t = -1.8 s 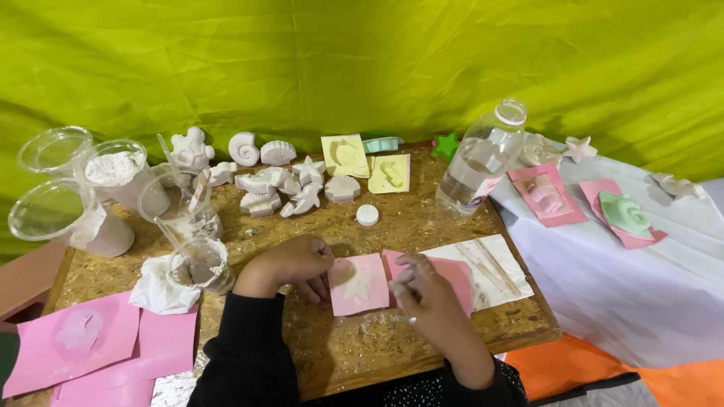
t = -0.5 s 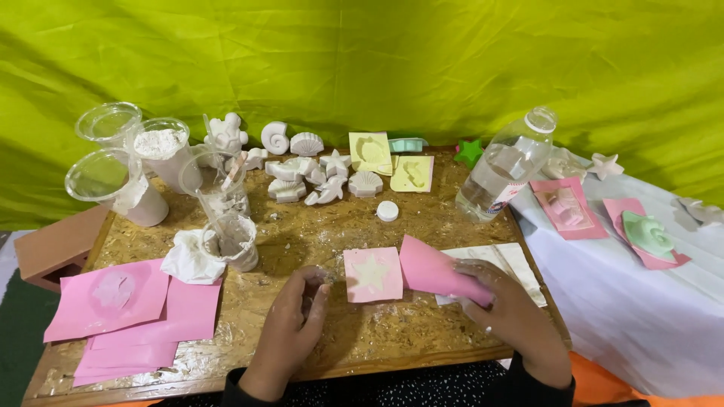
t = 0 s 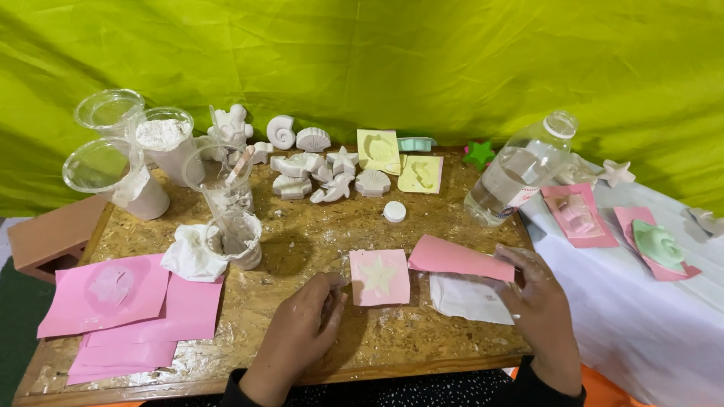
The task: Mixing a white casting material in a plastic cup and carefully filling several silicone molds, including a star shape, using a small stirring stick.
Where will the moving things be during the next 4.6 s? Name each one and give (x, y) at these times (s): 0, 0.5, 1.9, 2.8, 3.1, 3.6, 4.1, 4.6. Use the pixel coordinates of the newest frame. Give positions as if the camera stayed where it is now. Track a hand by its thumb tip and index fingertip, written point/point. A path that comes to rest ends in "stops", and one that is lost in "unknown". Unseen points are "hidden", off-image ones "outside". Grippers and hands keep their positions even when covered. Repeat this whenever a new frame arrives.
pink paper sheet: (458, 259) (437, 339) (448, 250) (441, 350) (430, 330) (417, 303) (456, 236) (432, 251)
left hand: (343, 304)/(343, 288) (334, 299)/(336, 285) (324, 298)/(324, 280) (294, 297)/(299, 289) (291, 292)/(291, 297) (288, 290)/(279, 306) stops
right hand: (496, 287)/(497, 252) (491, 340)/(480, 306) (490, 304)/(479, 275) (489, 326)/(468, 303) (489, 316)/(478, 291) (481, 323)/(459, 300) (481, 293)/(472, 259) (481, 280)/(481, 260)

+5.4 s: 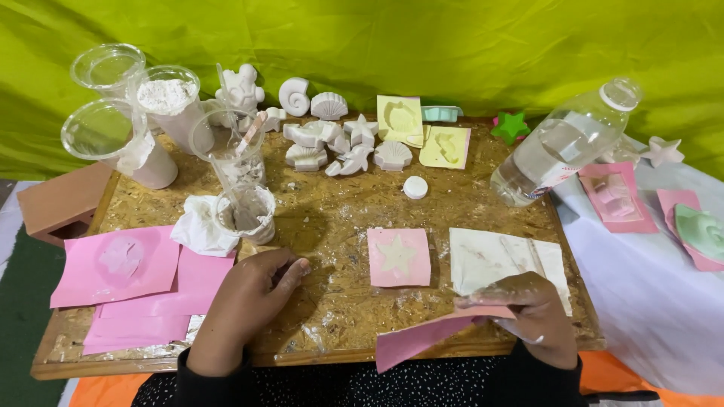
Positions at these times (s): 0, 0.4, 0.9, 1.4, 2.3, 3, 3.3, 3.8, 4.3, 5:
pink paper sheet: (436, 333) (439, 345) (502, 223) (474, 254) (471, 269) (503, 207) (489, 208) (415, 335) (479, 230) (436, 295)
right hand: (498, 298)/(488, 284) (526, 335)/(497, 306) (542, 292)/(541, 265) (526, 284)/(528, 262) (520, 297)/(527, 271) (523, 275)/(531, 252) (516, 283)/(528, 254) (494, 309)/(486, 284) (515, 287)/(518, 252) (504, 324)/(498, 292)

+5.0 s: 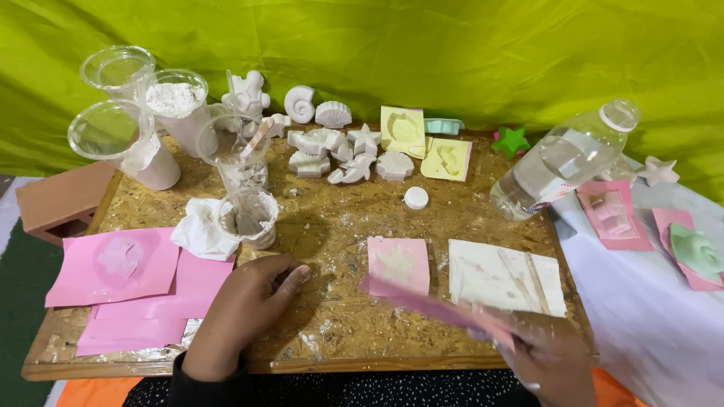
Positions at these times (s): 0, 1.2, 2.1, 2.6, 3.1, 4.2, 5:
pink paper sheet: (436, 308) (493, 236) (476, 235) (430, 356) (436, 286) (429, 285) (406, 301)
right hand: (502, 338)/(497, 307) (524, 310)/(525, 280) (503, 299)/(509, 274) (485, 352)/(482, 327) (510, 303)/(516, 297) (484, 313)/(485, 307) (479, 320)/(484, 309)

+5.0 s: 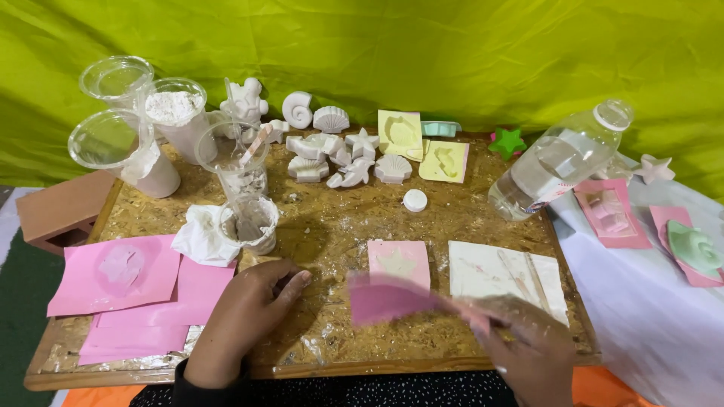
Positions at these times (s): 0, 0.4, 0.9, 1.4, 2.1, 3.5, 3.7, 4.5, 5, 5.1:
pink paper sheet: (407, 302) (445, 256) (401, 343) (430, 296) (415, 391) (447, 262) (405, 358) (450, 261) (403, 301) (451, 251)
right hand: (480, 320)/(485, 308) (489, 311)/(494, 299) (481, 319)/(482, 310) (492, 333)/(495, 321) (575, 362)/(475, 343) (487, 313)/(489, 309) (457, 361)/(457, 343) (484, 308)/(488, 299) (479, 324)/(483, 310) (484, 306)/(486, 295)

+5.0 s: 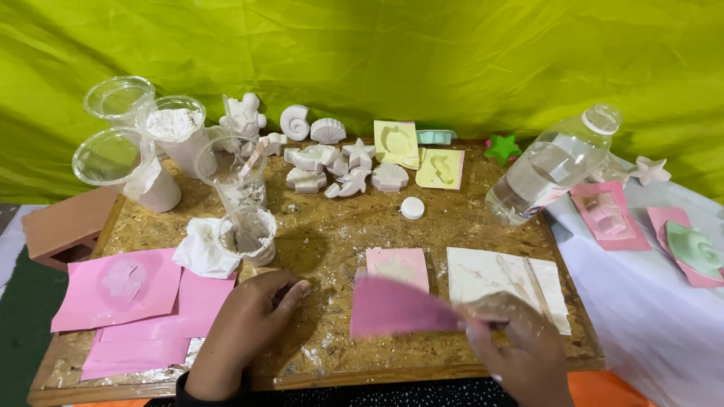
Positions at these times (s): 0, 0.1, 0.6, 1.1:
pink paper sheet: (402, 309) (449, 257) (407, 324) (416, 308)
right hand: (477, 330)/(481, 315) (483, 312)/(484, 301) (475, 336)/(472, 328) (468, 339)/(476, 328)

